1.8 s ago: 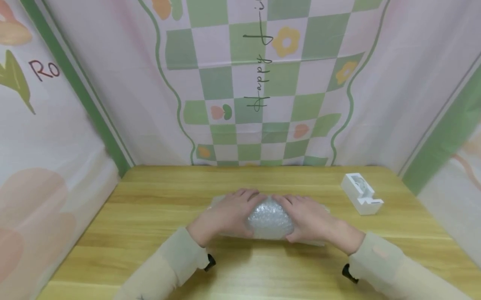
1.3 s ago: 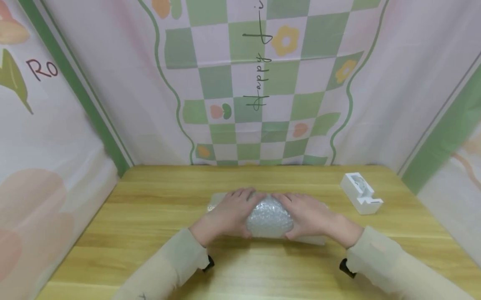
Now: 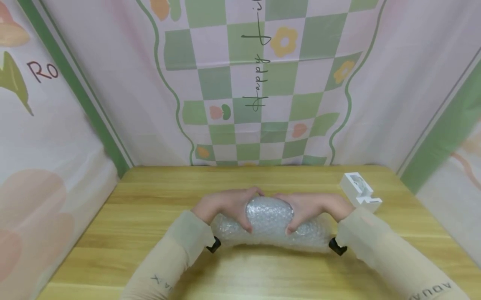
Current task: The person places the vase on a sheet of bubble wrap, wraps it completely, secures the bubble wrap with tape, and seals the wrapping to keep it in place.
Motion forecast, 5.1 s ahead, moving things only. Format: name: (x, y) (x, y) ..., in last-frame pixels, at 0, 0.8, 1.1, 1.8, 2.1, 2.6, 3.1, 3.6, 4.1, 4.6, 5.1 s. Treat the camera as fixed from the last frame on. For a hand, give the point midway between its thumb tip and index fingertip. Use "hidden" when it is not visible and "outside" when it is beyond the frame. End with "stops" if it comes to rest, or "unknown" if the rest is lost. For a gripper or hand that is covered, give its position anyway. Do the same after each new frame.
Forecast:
right hand: (287, 217) (287, 214) (287, 214) (288, 207) (289, 211) (288, 211) (288, 212) stops

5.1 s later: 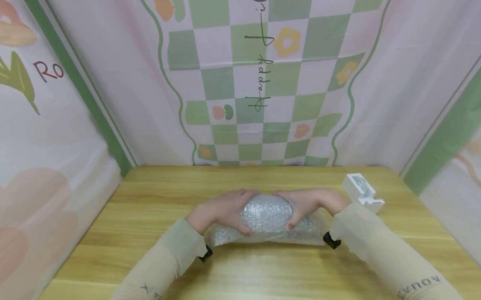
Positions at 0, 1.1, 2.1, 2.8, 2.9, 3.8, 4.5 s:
left hand: (267, 212) (267, 214) (270, 216) (269, 214) (269, 213) (274, 216) (275, 225)
right hand: (287, 214) (289, 212) (292, 207) (295, 212) (294, 211) (293, 207) (292, 205)

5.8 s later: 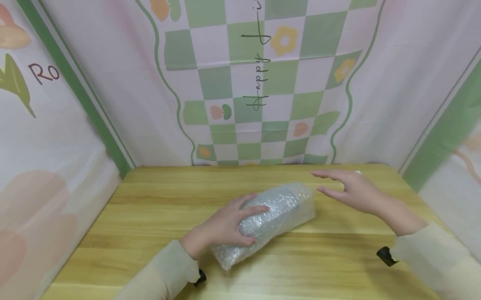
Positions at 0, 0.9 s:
right hand: (325, 182) (381, 180)

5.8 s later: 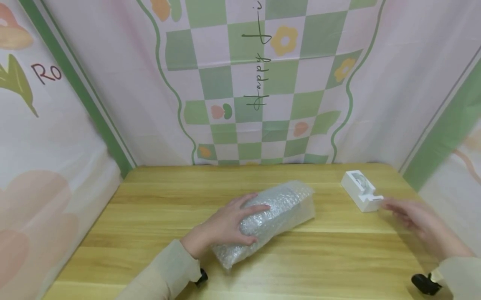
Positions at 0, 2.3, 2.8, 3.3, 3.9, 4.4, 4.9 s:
piece of clear tape: hidden hidden hidden (367, 202) (314, 208) (286, 216) (281, 214)

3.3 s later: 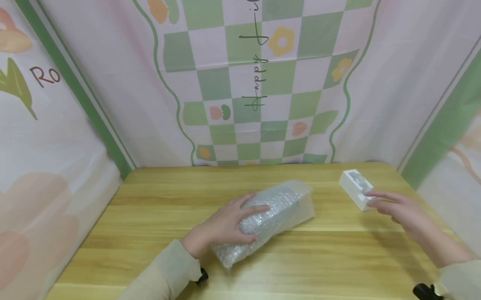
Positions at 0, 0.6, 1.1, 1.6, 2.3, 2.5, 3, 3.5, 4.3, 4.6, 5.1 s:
piece of clear tape: (366, 201) (313, 207) (285, 215) (280, 214) (276, 216) (276, 215) (275, 215) (276, 214) (275, 213) (274, 211) (273, 208)
right hand: (373, 198) (323, 203) (294, 210) (288, 211) (286, 212) (286, 212) (291, 216) (285, 215) (283, 215) (282, 212) (281, 206)

